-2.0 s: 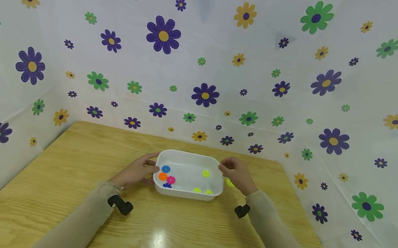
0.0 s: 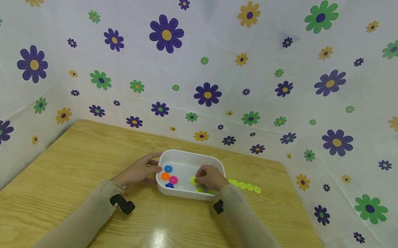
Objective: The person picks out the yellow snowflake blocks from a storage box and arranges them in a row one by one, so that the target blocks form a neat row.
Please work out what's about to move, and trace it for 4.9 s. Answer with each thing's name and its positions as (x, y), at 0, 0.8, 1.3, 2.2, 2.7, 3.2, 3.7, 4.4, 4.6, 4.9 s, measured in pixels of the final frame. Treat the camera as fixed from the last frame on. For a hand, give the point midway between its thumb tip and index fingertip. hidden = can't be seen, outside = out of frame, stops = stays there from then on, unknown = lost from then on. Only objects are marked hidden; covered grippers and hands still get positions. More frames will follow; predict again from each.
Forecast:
yellow snowflake block: (194, 181) (217, 173) (251, 176) (264, 189) stops
right hand: (197, 178) (220, 169) (252, 173) (266, 187) (266, 186) (260, 176) (227, 168) (203, 179) (200, 183) (198, 187)

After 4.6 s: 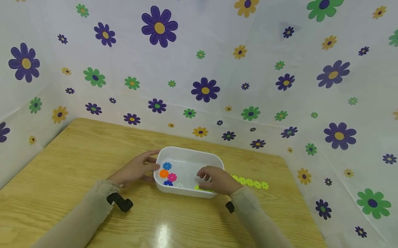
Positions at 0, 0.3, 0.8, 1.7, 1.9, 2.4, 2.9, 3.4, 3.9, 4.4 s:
yellow snowflake block: (198, 187) (197, 186) (194, 185) (194, 181) (194, 179) (209, 172) (235, 173) (261, 177) (275, 185) (272, 187)
right hand: (199, 181) (197, 184) (194, 183) (195, 178) (197, 175) (210, 169) (236, 169) (260, 172) (275, 180) (273, 182)

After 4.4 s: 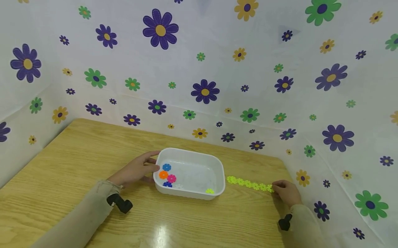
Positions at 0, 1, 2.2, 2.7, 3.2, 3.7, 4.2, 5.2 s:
yellow snowflake block: (210, 192) (210, 192) (210, 192) (210, 192) hidden hidden hidden (192, 184)
right hand: (271, 184) (267, 178) (219, 173) (207, 180) (203, 186) (202, 187) (202, 186) (195, 183)

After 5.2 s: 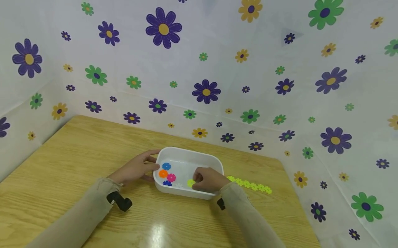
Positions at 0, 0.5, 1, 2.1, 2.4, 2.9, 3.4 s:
yellow snowflake block: (192, 183) (191, 182) (188, 181) (238, 174) (262, 181) (279, 190) (274, 189)
right hand: (194, 182) (192, 181) (191, 178) (240, 171) (263, 177) (280, 186) (276, 187)

